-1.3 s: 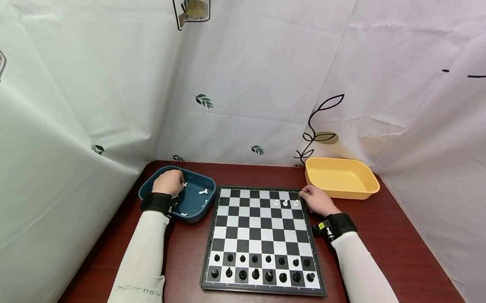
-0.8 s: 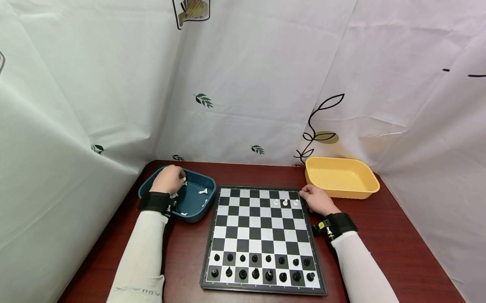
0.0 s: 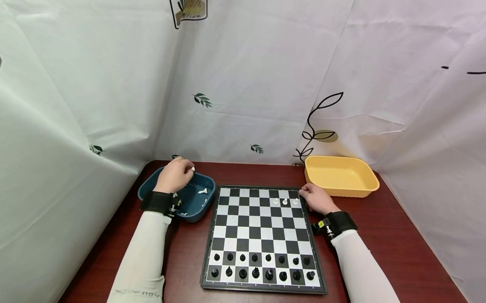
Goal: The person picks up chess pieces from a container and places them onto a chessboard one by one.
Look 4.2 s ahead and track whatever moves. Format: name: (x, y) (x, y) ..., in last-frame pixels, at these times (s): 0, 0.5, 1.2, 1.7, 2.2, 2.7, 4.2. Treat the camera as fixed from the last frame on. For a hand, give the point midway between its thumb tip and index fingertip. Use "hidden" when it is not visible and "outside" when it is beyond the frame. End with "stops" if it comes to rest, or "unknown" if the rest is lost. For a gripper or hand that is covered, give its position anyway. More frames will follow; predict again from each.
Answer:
white chess pawn: (193, 169) (204, 170) (240, 181) (255, 192) (263, 199) stops
left hand: (192, 170) (205, 170) (240, 182) (257, 193) (265, 199) (267, 202) (210, 168)

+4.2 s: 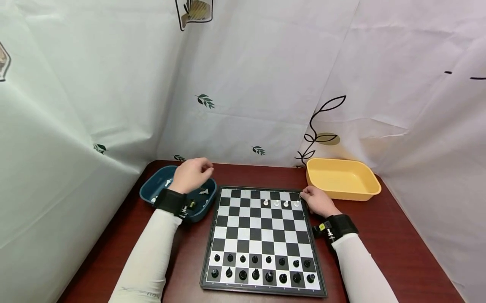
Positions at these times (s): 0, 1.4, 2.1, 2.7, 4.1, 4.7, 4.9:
white chess pawn: (167, 183) hidden hidden hidden (208, 174) (232, 184) (238, 187)
left hand: (212, 169) (173, 168) (168, 187) (170, 187) (209, 176) (233, 185) (240, 188)

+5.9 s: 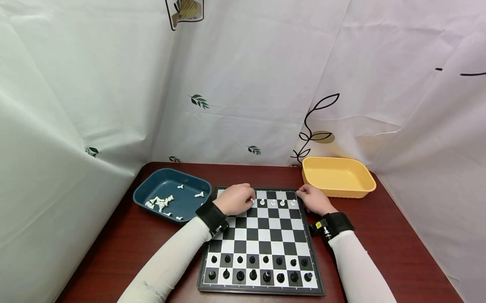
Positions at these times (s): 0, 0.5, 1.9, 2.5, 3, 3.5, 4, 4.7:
left hand: (255, 202) (255, 203) (242, 186) (201, 167) (177, 173) (174, 181) (176, 187) (178, 192)

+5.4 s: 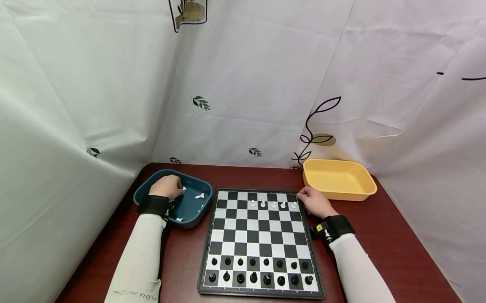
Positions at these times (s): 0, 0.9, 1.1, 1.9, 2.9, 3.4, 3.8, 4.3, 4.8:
white chess pawn: (184, 189) (186, 184) (185, 179) (217, 180) (240, 199) (243, 204) stops
left hand: (181, 195) (183, 184) (183, 180) (217, 182) (241, 199) (245, 203) (245, 204) (245, 202) (239, 193)

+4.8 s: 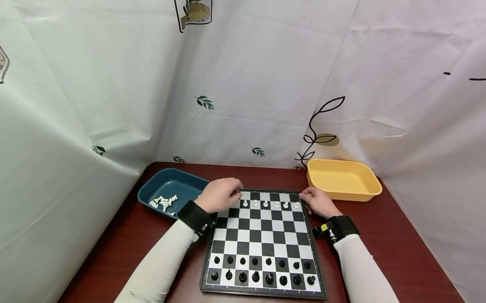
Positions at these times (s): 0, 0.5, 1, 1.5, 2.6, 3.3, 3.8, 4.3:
white chess bishop: (204, 195) (204, 195) (204, 195) (204, 195) (204, 195) (206, 190) (207, 185) (211, 180)
left hand: (242, 193) (218, 178) (203, 183) (203, 194) (199, 200) (204, 192) (207, 185) (213, 179)

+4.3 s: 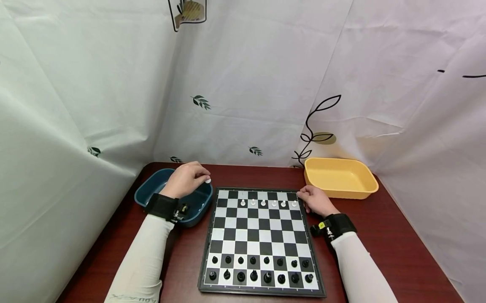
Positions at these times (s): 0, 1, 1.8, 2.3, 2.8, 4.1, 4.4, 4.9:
white chess bishop: (207, 180) (247, 180) (269, 192) stops
left hand: (210, 179) (250, 179) (273, 192) (276, 194) (276, 193) (227, 169) (211, 167) (185, 171)

